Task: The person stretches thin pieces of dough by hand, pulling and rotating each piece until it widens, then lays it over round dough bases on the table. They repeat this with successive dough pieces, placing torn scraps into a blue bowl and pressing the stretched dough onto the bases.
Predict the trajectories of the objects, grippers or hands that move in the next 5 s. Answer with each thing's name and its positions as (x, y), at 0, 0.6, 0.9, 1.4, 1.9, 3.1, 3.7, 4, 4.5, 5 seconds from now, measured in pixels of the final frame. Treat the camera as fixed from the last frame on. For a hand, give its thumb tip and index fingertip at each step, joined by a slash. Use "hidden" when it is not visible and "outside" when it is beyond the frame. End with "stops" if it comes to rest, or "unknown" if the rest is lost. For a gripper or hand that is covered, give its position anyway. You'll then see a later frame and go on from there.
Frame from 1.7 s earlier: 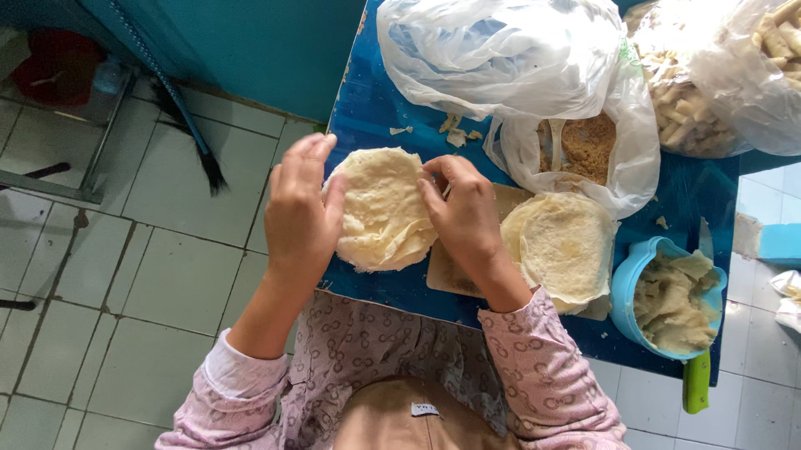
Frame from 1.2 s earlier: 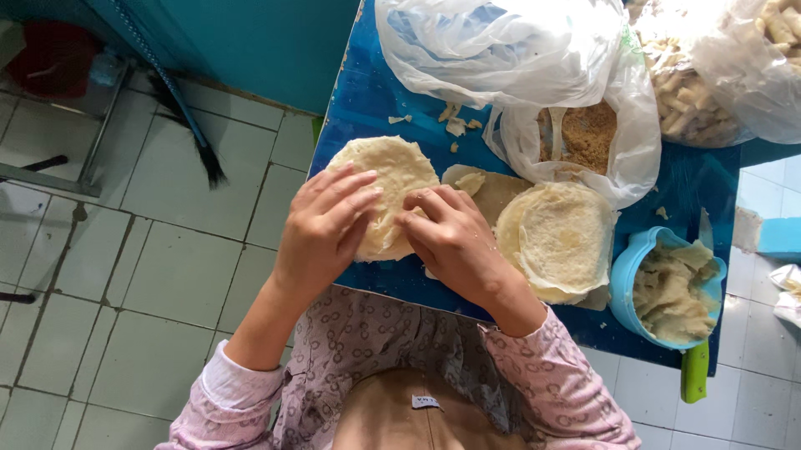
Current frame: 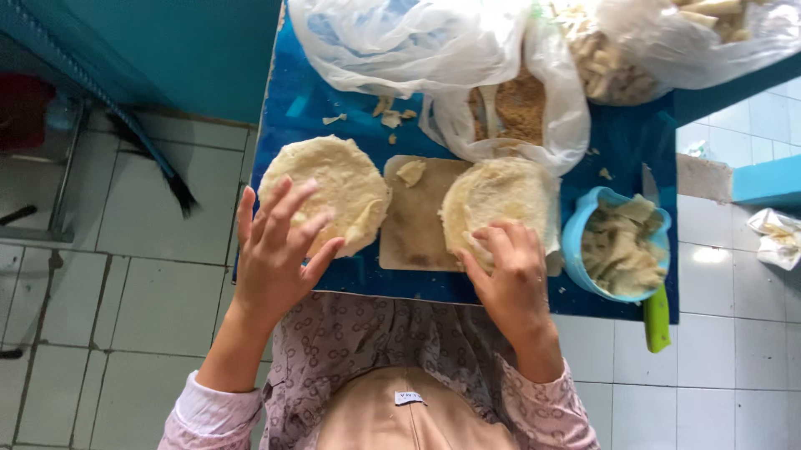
thin round dough sheet: (503, 207) (483, 243) (489, 244) (464, 240) (461, 219) (453, 216) (450, 230) (438, 209) (447, 232) (450, 231)
left hand: (339, 239)/(329, 215) (445, 217)/(463, 197) (456, 225)/(452, 207) (441, 212)/(448, 205) (433, 195)/(441, 186) (450, 193)/(439, 170) (444, 199)/(448, 189) (405, 187)/(410, 184) (440, 197)/(445, 192) (434, 203)/(442, 187)
right hand: (463, 250)/(474, 236) (530, 199)/(523, 194) (519, 201)/(513, 199) (481, 207)/(476, 204) (487, 188)/(485, 184) (474, 198)/(469, 196) (466, 200)/(455, 180) (504, 186)/(492, 172) (458, 209)/(453, 197) (453, 206)/(452, 190)

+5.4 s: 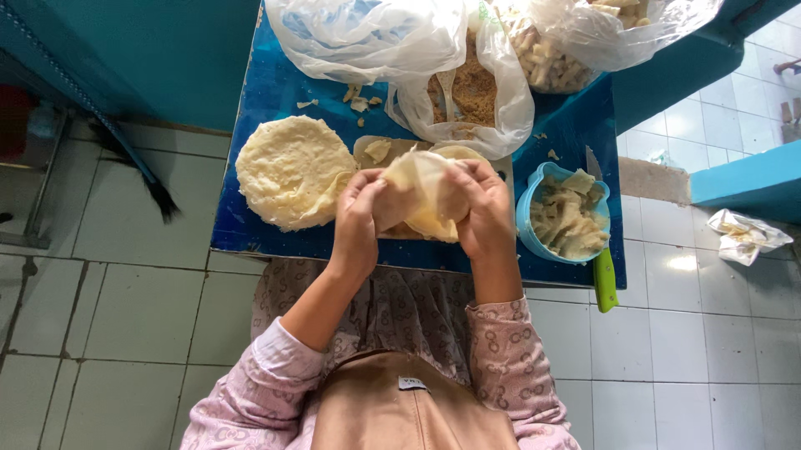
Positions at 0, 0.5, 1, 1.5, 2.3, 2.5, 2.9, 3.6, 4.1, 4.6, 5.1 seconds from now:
thin round dough sheet: (403, 195) (403, 198) (375, 169) (405, 173) (396, 177) (396, 178) (396, 179) (368, 170) (343, 185) (349, 269) (300, 126)
layered round dough sheet: (441, 198) (450, 199) (548, 183) (437, 187) stops
small torn dough scrap: hidden hidden hidden hidden hidden hidden hidden (382, 250) (553, 134) (536, 149) (536, 149)
left hand: (383, 174)/(392, 173) (389, 175)/(397, 176) (350, 144)/(359, 142) (350, 155)/(408, 145) (335, 163)/(410, 152) (333, 165)/(406, 153) (335, 167)/(405, 156) (296, 155)/(374, 131) (322, 183)/(358, 165) (345, 281)/(375, 256) (255, 116)/(255, 103)
right hand: (457, 168)/(453, 160) (449, 181)/(449, 174) (572, 159)/(576, 153) (391, 270)/(376, 236) (393, 249)/(392, 227) (392, 251)/(393, 238) (387, 245)/(392, 230) (392, 265)/(399, 261) (559, 123)/(563, 122) (387, 245)/(378, 243) (361, 109)/(362, 99)

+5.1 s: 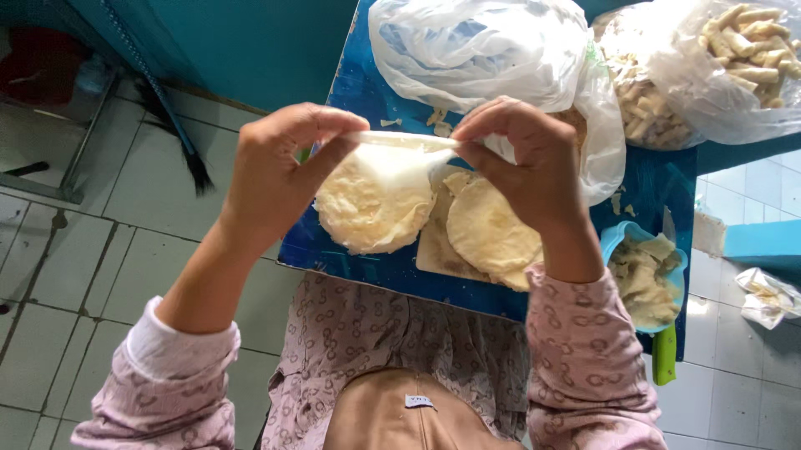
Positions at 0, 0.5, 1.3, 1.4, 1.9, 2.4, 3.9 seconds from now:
thin round dough sheet: (400, 162) (376, 184) (376, 197) stops
layered round dough sheet: (491, 222) (491, 222) (491, 222) (491, 222) (484, 216) (471, 254) (439, 273)
left hand: (351, 141)/(355, 130) (339, 215)/(349, 208) (376, 206)/(388, 172) (408, 214)/(403, 166) (436, 242)/(433, 229) (472, 252)/(470, 230) (436, 266)/(447, 227)
right hand: (458, 149)/(463, 140) (421, 226)/(423, 217) (433, 271)/(438, 263) (446, 287)/(452, 279) (505, 245)/(506, 240) (482, 267)/(480, 252) (470, 277)/(462, 268)

